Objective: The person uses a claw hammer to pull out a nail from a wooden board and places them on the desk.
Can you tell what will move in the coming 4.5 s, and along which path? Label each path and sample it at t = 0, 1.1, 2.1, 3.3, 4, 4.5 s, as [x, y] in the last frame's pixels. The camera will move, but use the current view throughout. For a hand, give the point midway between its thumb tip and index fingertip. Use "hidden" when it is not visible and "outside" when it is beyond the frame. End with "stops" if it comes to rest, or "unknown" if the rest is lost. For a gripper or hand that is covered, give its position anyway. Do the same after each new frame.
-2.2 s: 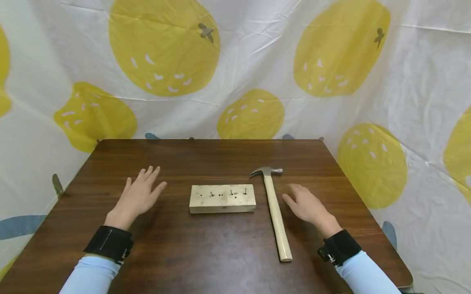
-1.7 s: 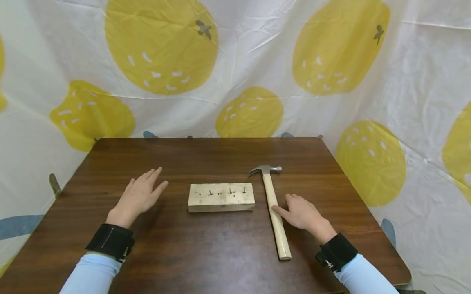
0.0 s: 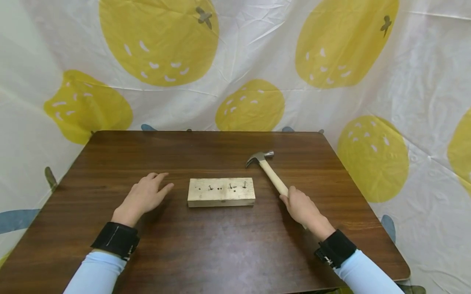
claw hammer with wooden handle: [279, 185] [280, 179] [259, 178] [239, 197] [233, 205] [232, 204]
left hand: [172, 176] [177, 175] [194, 170] [214, 185] [215, 199] [216, 201]
right hand: [279, 194] [283, 192] [270, 188] [256, 198] stops

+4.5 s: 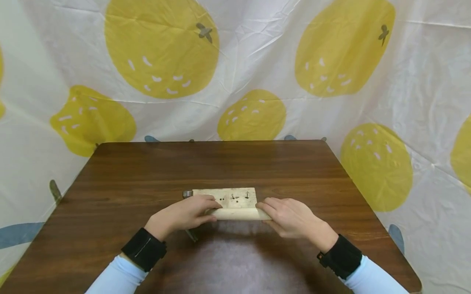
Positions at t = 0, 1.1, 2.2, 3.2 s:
claw hammer with wooden handle: [234, 214] [233, 205] [237, 174] [240, 172]
left hand: [218, 211] [219, 207] [226, 195] [235, 197]
right hand: [256, 209] [258, 199] [241, 210] [229, 203]

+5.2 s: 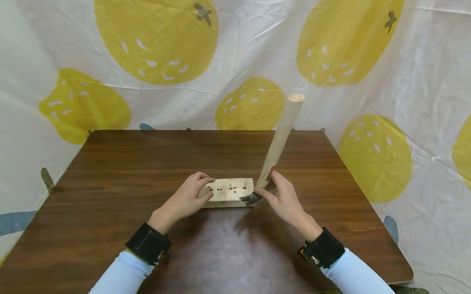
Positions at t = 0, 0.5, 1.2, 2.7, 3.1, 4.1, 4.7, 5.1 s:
claw hammer with wooden handle: [274, 152] [272, 147] [268, 150] [278, 147] [285, 147] [298, 149] [299, 146] [295, 144]
left hand: [213, 184] [206, 189] [206, 189] [206, 189] [206, 189] [206, 189] [212, 180] [227, 180]
right hand: [252, 182] [258, 180] [259, 180] [256, 174] [259, 174] [262, 170] [261, 169] [256, 169]

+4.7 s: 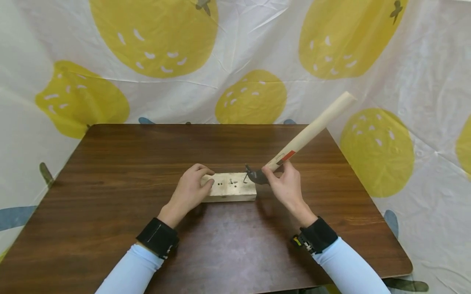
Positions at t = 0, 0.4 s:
left hand: [212, 175] [227, 175]

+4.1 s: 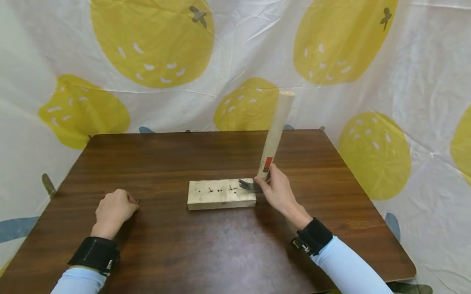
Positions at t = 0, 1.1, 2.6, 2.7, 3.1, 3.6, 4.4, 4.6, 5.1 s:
claw hammer with wooden handle: [272, 144] [236, 149] [246, 145] [249, 145] [259, 143] [265, 143] [271, 143] stops
left hand: [141, 202] [138, 202] [138, 203] [138, 202] [138, 203] [141, 199] [194, 186] [201, 185] [220, 185]
right hand: [254, 172] [242, 175] [240, 174] [241, 173] [243, 172] stops

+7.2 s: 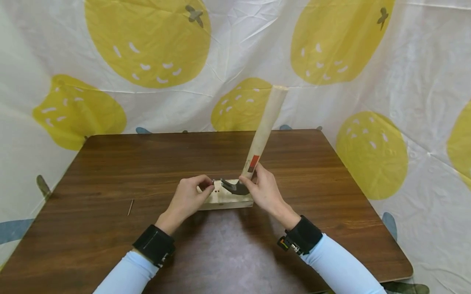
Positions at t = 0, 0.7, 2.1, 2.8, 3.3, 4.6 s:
claw hammer with wooden handle: [260, 141] [259, 142] [255, 143] [244, 146] [230, 147] [196, 152]
metal nail: [213, 182] [186, 185] [146, 200] [139, 200] hidden [137, 204]
left hand: [212, 183] [186, 185] [148, 199] [140, 201] [137, 201] [190, 190]
right hand: [239, 172] [242, 172] [244, 174] [241, 175] [233, 177] [216, 178]

